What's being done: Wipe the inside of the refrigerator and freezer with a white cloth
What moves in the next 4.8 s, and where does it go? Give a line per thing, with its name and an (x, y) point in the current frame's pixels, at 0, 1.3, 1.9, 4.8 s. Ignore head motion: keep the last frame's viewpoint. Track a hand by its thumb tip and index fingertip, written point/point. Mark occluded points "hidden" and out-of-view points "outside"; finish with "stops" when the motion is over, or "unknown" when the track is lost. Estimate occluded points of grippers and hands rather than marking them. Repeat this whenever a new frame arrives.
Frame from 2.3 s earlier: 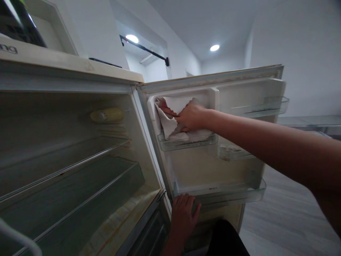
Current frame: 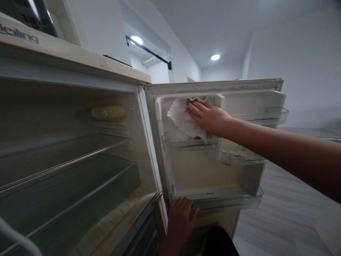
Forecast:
white cloth: (189, 119) (189, 136) (174, 143) hidden
left hand: (194, 208)/(193, 205) (195, 208)/(193, 206) (196, 208)/(194, 206) (204, 207)/(197, 209)
right hand: (198, 121)/(187, 113) (194, 136)/(186, 133) (170, 159)/(168, 149) unknown

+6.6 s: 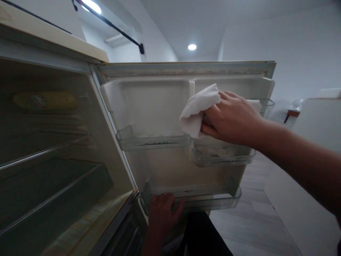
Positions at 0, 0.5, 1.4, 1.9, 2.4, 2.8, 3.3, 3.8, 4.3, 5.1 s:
white cloth: (205, 107) (227, 107) hidden hidden (218, 134) (216, 134) (219, 134) (211, 148) (224, 145) (224, 153)
white refrigerator door with clear shelves: (189, 139) (189, 140) (183, 134) (183, 133) (181, 133) (181, 133) (183, 134) (183, 133) (182, 131) (185, 131)
right hand: (201, 122)/(202, 114) (220, 115)/(222, 118) unknown

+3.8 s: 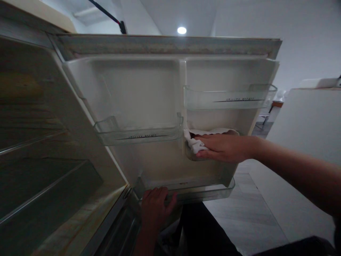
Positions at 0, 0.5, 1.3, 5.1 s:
white cloth: (205, 140) (219, 136) (219, 145) (211, 181)
white refrigerator door with clear shelves: (176, 124) (175, 123) (179, 123) (185, 121)
left hand: (173, 192)/(168, 197) (174, 192)/(168, 197) (177, 191)/(171, 197) (155, 209)/(142, 193)
right hand: (197, 156)/(192, 154) (226, 142)/(236, 151) (206, 152)/(189, 143) (206, 179)/(203, 182)

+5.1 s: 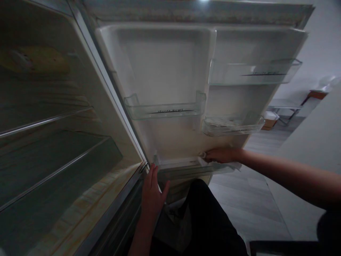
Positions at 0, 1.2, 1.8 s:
white cloth: (218, 162) (171, 184) (196, 174)
left hand: (167, 180)/(157, 166) (160, 185)/(149, 171) (169, 182)/(164, 167)
right hand: (214, 160)/(211, 163) (161, 182)/(159, 174) (190, 172)/(187, 166)

